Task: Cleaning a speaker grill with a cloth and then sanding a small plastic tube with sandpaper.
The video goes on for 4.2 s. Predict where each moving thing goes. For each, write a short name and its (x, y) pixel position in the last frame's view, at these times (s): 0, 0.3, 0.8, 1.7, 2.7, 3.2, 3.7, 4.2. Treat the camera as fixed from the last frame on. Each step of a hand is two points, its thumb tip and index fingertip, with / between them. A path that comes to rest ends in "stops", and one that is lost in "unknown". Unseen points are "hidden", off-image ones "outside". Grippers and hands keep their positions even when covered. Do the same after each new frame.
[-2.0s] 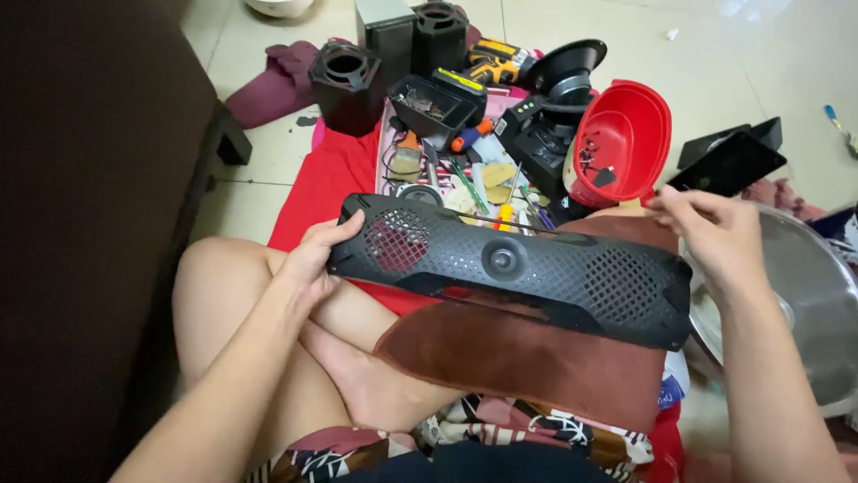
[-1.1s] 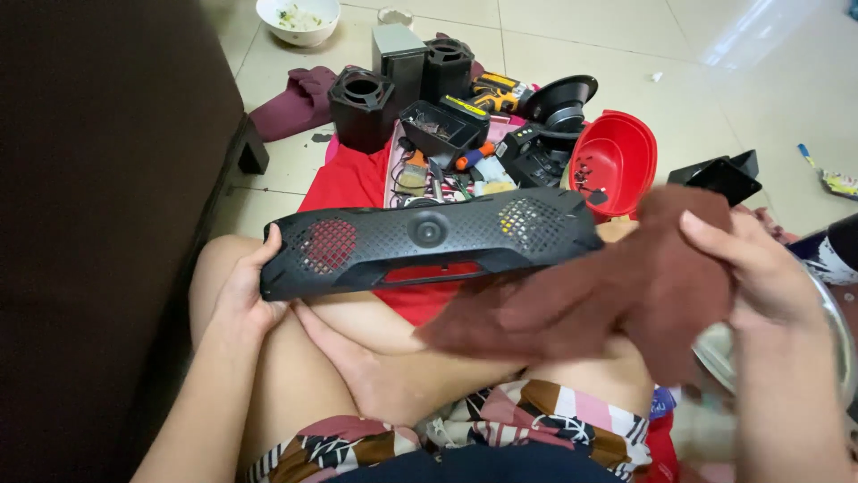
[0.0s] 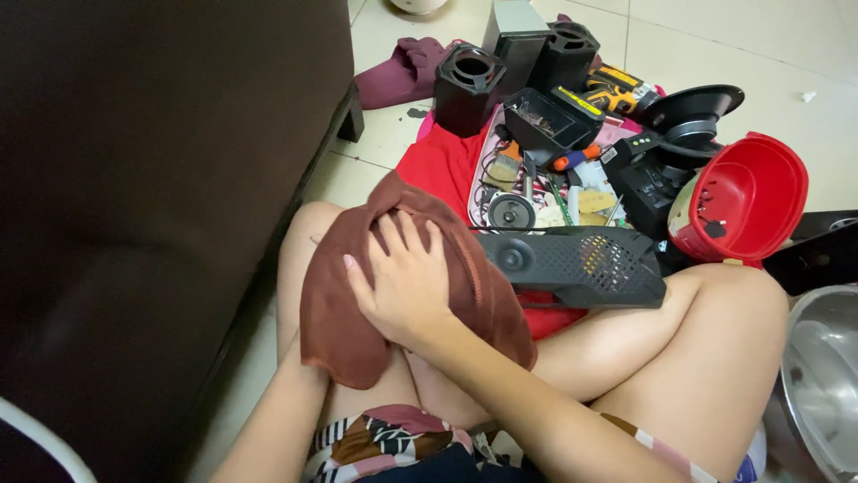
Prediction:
black speaker grill panel: (509, 266) (552, 267) (505, 270) (499, 262) (620, 256) (590, 238) (591, 248) (584, 240)
brown cloth: (409, 286) (432, 278) (588, 282) (598, 257) (481, 265) (434, 260) (416, 260) (445, 254)
left hand: (335, 232)/(373, 239) (328, 232)/(373, 239) (359, 229)/(375, 254) (339, 231)/(366, 242) (332, 235)/(360, 241) (315, 236)/(344, 241) (317, 230)/(346, 236) (312, 235)/(339, 243)
right hand: (345, 258)/(366, 235) (421, 243)/(441, 240) (619, 255)/(632, 262) (660, 216)/(655, 241) (393, 247)/(422, 248) (336, 237)/(372, 228) (321, 240)/(381, 216) (402, 186)/(437, 212)

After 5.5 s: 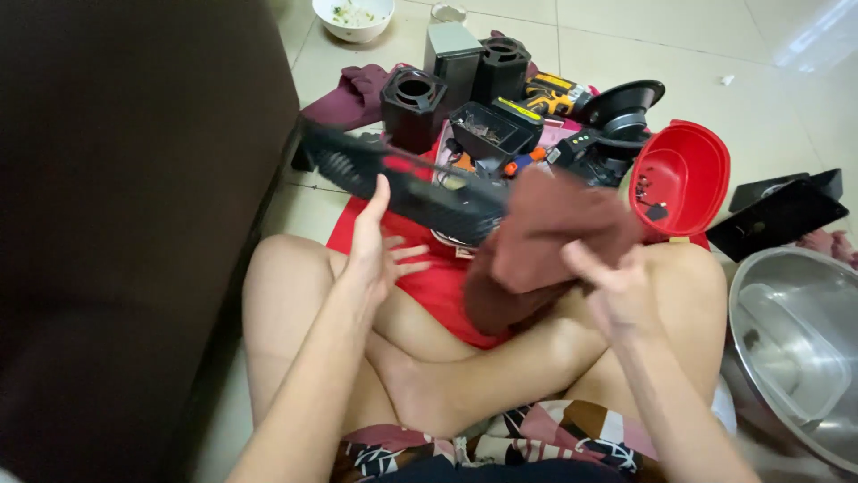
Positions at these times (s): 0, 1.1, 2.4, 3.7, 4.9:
black speaker grill panel: (436, 199) (362, 252) (386, 276) (378, 268) (370, 260)
brown cloth: (550, 248) (416, 332) (402, 232) (397, 279) (403, 311)
left hand: (383, 166)/(388, 219) (358, 244)/(372, 243) (374, 263)/(329, 298) (358, 248)/(320, 295) (327, 233)/(339, 250)
right hand: (563, 242)/(580, 216) (391, 302)/(385, 286) (343, 170)/(352, 154) (396, 284)/(397, 273) (380, 357)/(381, 335)

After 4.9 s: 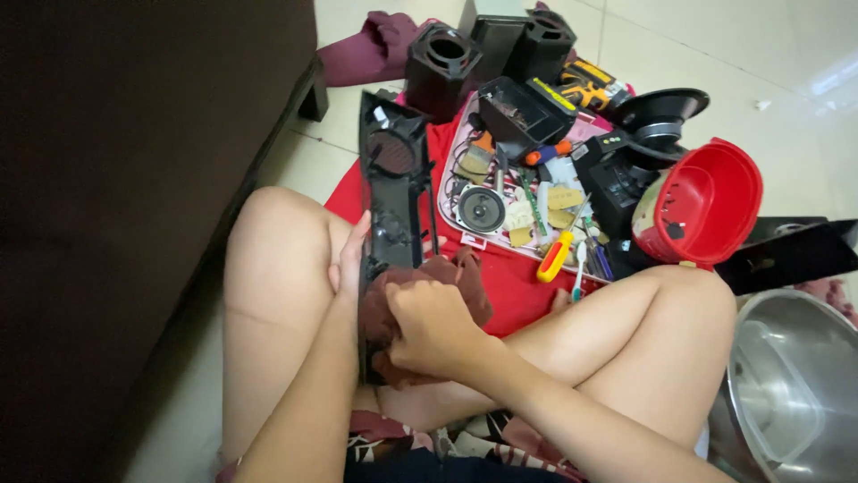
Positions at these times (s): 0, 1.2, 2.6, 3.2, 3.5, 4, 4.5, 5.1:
black speaker grill panel: (395, 235) (385, 224) (392, 247) (410, 239) (405, 243) (391, 231) (434, 261) (452, 261)
brown cloth: (429, 298) (420, 247) (408, 233) (399, 136) (403, 153) (427, 265) (602, 276) (723, 298)
left hand: (360, 198)/(363, 217) (371, 222)/(391, 227) (385, 211)/(325, 265) (398, 226)/(430, 236) (390, 218)/(413, 231) (372, 225)/(337, 262) (407, 241)/(341, 241) (434, 233)/(431, 236)
right hand: (397, 340)/(401, 317) (412, 207)/(429, 195) (414, 244)/(415, 210) (409, 126)/(414, 102) (416, 182)/(419, 175) (458, 345)/(459, 327) (672, 254)/(675, 275) (819, 271)/(785, 261)

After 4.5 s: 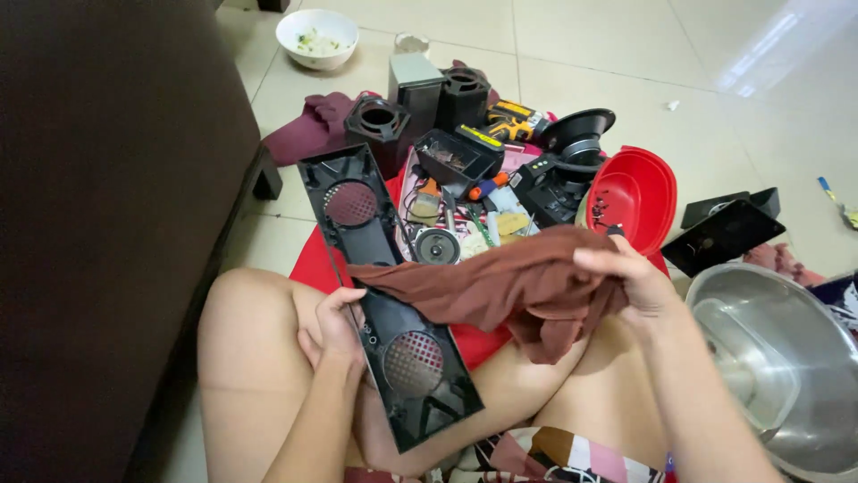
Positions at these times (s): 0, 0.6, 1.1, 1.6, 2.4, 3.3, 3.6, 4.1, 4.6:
black speaker grill panel: (390, 306) (407, 303) (447, 283) (433, 247) (452, 276) (347, 284) (353, 268) (358, 280) (358, 280)
brown cloth: (523, 288) (637, 284) (503, 303) (499, 296) (486, 228) (570, 354) (556, 358) (568, 364) (546, 365)
left hand: (359, 293)/(299, 308) (384, 280)/(385, 283) (445, 267)/(443, 272) (434, 228)/(422, 246) (447, 252)/(445, 282) (326, 264)/(304, 264) (326, 253)/(293, 240) (554, 367)/(538, 308) (541, 290)/(536, 286)
right hand: (574, 255)/(582, 274) (701, 242)/(677, 239) (516, 245)/(500, 228) (501, 248)/(480, 237) (484, 185)/(470, 189) (614, 303)/(600, 309) (612, 314)/(587, 315) (611, 296)/(583, 299) (588, 306)/(584, 282)

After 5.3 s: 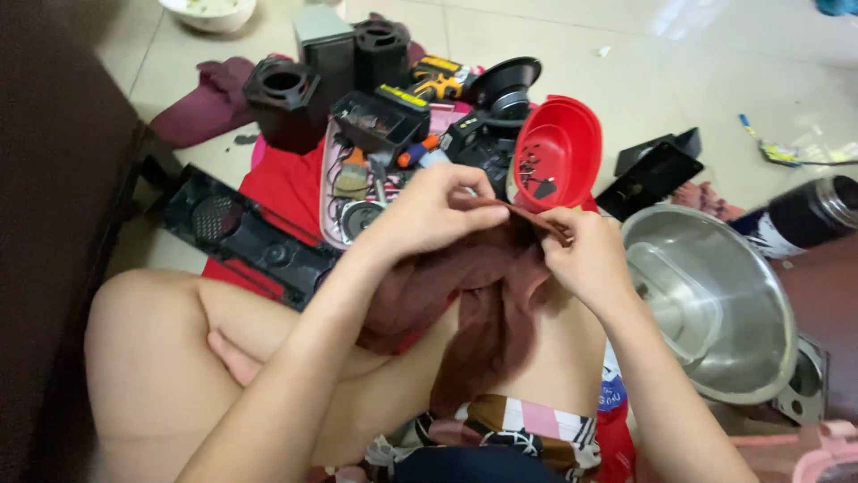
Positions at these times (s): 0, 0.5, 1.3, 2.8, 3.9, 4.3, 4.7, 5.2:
black speaker grill panel: (272, 252) (272, 252) (272, 252) (272, 252) (235, 251) (235, 248) stops
brown cloth: (476, 295) (545, 292) (538, 328) (544, 331) (462, 311) stops
left hand: (498, 220)/(495, 213) (512, 238)/(492, 263) (470, 250)/(459, 246) (482, 323)/(457, 241) (253, 283)/(243, 285) (256, 279)/(251, 283) stops
right hand: (549, 239)/(533, 223) (612, 235)/(595, 237) (625, 277)/(628, 278) (603, 273)/(611, 253) (358, 295)/(369, 283) (362, 290)/(364, 277) (396, 243)/(400, 240) (421, 207)/(428, 203)

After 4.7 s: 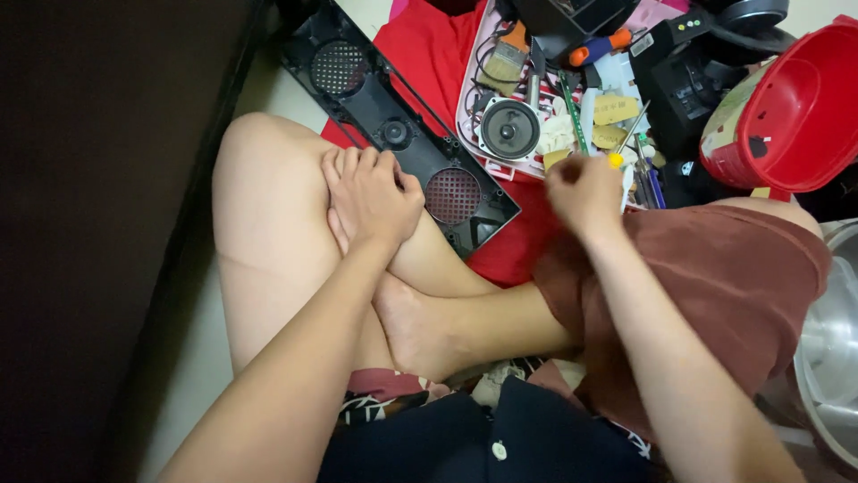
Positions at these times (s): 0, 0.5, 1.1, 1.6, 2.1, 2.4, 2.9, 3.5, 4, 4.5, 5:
small white plastic tube: (587, 115) (589, 114) (586, 113) (497, 188) (443, 170) (452, 175) (457, 176) (460, 179) (467, 173) (505, 191) (550, 228)
yellow sandpaper piece: (617, 109) (617, 109) (617, 109) (617, 109) (617, 109) (591, 92) (593, 89) (597, 84) (595, 147) (633, 201) (606, 236)
left hand: (402, 175)/(395, 177) (402, 171)/(395, 175) (403, 176)/(395, 180) (509, 190)/(501, 193) (440, 165)/(452, 174) (448, 173)/(460, 182) (454, 173)/(464, 183) (456, 175)/(464, 186) (462, 174)/(474, 184) (504, 210)/(518, 215) (555, 260)/(567, 267)
right hand: (554, 174)/(556, 171) (591, 136)/(600, 133) (591, 126)/(589, 134) (508, 214)/(511, 201) (564, 150)/(567, 137) (600, 121)/(596, 102) (598, 103)/(604, 69) (615, 95)/(615, 86) (627, 168)/(630, 158) (660, 276)/(685, 249) (626, 287)/(641, 263)

